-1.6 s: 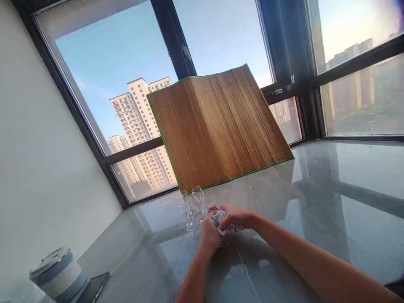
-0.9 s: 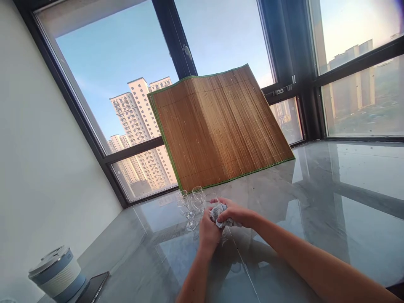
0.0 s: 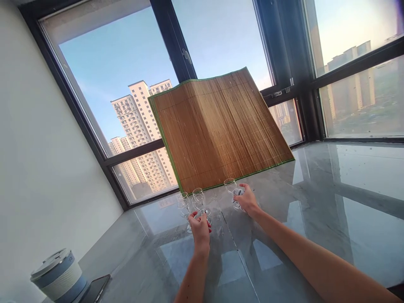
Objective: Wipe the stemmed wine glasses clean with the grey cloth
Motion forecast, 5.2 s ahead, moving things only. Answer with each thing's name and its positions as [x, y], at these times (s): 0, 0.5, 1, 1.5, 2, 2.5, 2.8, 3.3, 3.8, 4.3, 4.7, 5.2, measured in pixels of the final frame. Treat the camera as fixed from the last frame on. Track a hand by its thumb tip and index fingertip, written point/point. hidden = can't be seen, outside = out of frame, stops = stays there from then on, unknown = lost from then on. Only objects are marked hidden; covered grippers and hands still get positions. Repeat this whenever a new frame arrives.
grey cloth: [238, 196] [241, 195] [246, 189] [220, 201] [227, 192] [225, 209] [227, 219] [225, 208] [223, 202] [217, 212] [226, 200] [234, 202]
stemmed wine glass: [199, 208] [200, 208] [201, 209] [210, 208] [218, 206] [217, 212] [218, 219] [214, 210] [210, 210] [212, 207] [218, 194] [228, 196]
left hand: [204, 213]/[198, 212] [211, 215]/[204, 212] [211, 214]/[208, 216] [214, 214]/[217, 218] [216, 217]/[216, 216] [210, 222]/[216, 219] [211, 223]/[217, 219] [211, 218]/[214, 216] [218, 216]/[215, 208] [218, 221]/[214, 202] [206, 213]/[205, 207] [187, 214]/[176, 205]
right hand: [235, 197]/[239, 186] [237, 195]/[244, 185] [243, 189]/[251, 177] [219, 207]/[217, 184] [226, 194]/[223, 178] [227, 204]/[216, 196] [230, 215]/[218, 207] [222, 203]/[213, 194] [220, 201]/[220, 187] [217, 221]/[212, 203] [224, 204]/[226, 186] [233, 206]/[242, 188]

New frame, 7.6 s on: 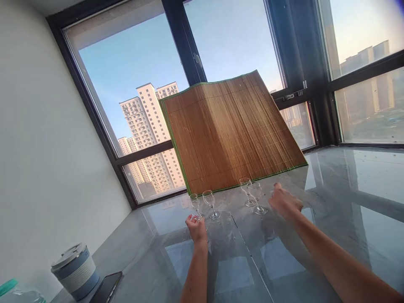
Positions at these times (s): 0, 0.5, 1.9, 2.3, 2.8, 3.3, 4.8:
grey cloth: [241, 203] [236, 201] [232, 216] [233, 221] [229, 221] [235, 205] [230, 219]
stemmed wine glass: [194, 213] [206, 210] [222, 214] [225, 217] [223, 219] [208, 212] [224, 211]
left hand: [200, 217]/[191, 215] [208, 221]/[204, 214] [217, 224]/[217, 209] [217, 225]/[220, 210] [215, 224]/[219, 212] [217, 217]/[212, 211] [231, 231]/[227, 212]
right hand: [274, 198]/[273, 190] [236, 204]/[233, 188] [233, 211]/[223, 200] [229, 214]/[221, 200] [233, 226]/[221, 201] [234, 205]/[232, 190] [229, 225]/[227, 209]

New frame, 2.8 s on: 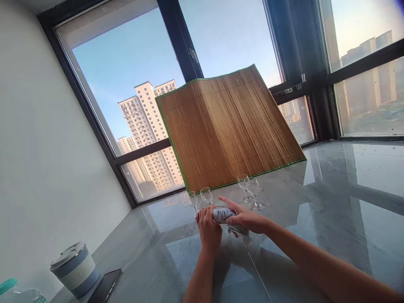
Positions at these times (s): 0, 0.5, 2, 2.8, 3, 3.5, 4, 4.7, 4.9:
grey cloth: [226, 217] [233, 202] [228, 216] [233, 209] [233, 215] [234, 211] [233, 212] [232, 210] [231, 205]
stemmed wine glass: [218, 215] [203, 209] [220, 207] [231, 197] [231, 198] [231, 194] [230, 193] [231, 189] [231, 189]
left hand: [213, 221]/[217, 209] [214, 214]/[210, 208] [229, 228]/[224, 209] [215, 220]/[213, 211] [213, 219]/[211, 212] [213, 216]/[203, 209] [215, 213]/[206, 205] [219, 211]/[214, 207] [215, 207]/[212, 202]
right hand: [230, 222]/[218, 198] [231, 201]/[230, 186] [227, 221]/[225, 206] [235, 213]/[233, 207] [240, 221]/[234, 212] [241, 215]/[236, 209] [239, 215]/[233, 207] [237, 214]/[231, 204] [231, 208]/[227, 195]

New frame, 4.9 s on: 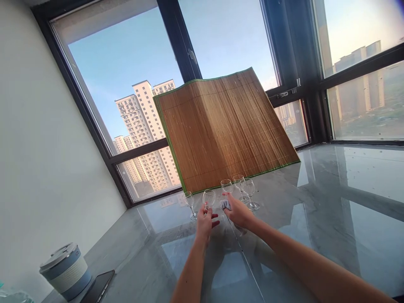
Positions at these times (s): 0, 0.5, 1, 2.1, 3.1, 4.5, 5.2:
grey cloth: [227, 205] [221, 206] [225, 201] [223, 209] [227, 212] [233, 206] [235, 201]
stemmed wine glass: [209, 202] [217, 212] [214, 207] [214, 210] [197, 208] [226, 207] [231, 200]
left hand: [211, 207]/[208, 203] [214, 223]/[218, 209] [211, 218]/[209, 204] [215, 216]/[213, 212] [206, 213]/[202, 208] [199, 218]/[199, 213] [204, 219]/[201, 219]
right hand: [226, 208]/[223, 196] [222, 208]/[217, 196] [227, 204]/[222, 191] [224, 208]/[218, 193] [222, 206]/[222, 193] [229, 209]/[230, 198] [234, 202]/[239, 187]

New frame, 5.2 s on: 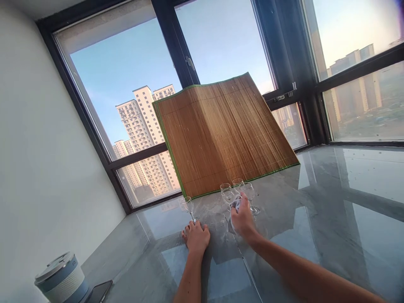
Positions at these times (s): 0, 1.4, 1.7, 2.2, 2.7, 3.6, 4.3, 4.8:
grey cloth: [235, 206] [219, 220] [217, 218] [225, 207] [223, 214] [225, 209] [217, 226] [220, 224]
stemmed wine glass: [190, 209] [198, 210] [204, 218] [210, 218] [208, 214] [208, 213] [205, 217] [210, 220]
left hand: [204, 225]/[201, 224] [201, 216]/[197, 211] [207, 227]/[209, 214] [206, 227]/[209, 217] [204, 226]/[205, 212] [205, 222]/[205, 210] [203, 230]/[203, 214] [210, 227]/[210, 217]
right hand: [234, 207]/[239, 191] [222, 227]/[212, 206] [219, 224]/[211, 203] [225, 212]/[220, 197] [222, 218]/[218, 205] [222, 211]/[225, 197] [222, 237]/[210, 208] [222, 229]/[213, 202]

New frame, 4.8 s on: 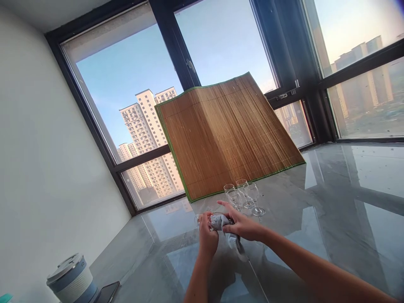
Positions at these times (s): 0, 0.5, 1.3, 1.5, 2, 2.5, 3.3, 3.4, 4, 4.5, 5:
grey cloth: [224, 225] [254, 180] [274, 183] stops
stemmed wine glass: [214, 221] [218, 217] [240, 217] [247, 219] [249, 222] [248, 222] [245, 216] [245, 215] [241, 213] [237, 214] [232, 215]
left hand: [214, 228]/[214, 218] [223, 227]/[219, 217] [262, 229]/[254, 220] [259, 225]/[251, 220] [252, 235]/[242, 222] [258, 231]/[248, 214] [259, 224]/[250, 208] [257, 221]/[251, 207] [253, 217]/[248, 207] [248, 219]/[244, 208] [242, 222]/[239, 210]
right hand: [226, 230]/[216, 204] [251, 179]/[259, 165] [275, 182]/[282, 174] [275, 183]/[283, 175] [276, 183]/[284, 175] [277, 183]/[284, 175] [276, 183]/[282, 176] stops

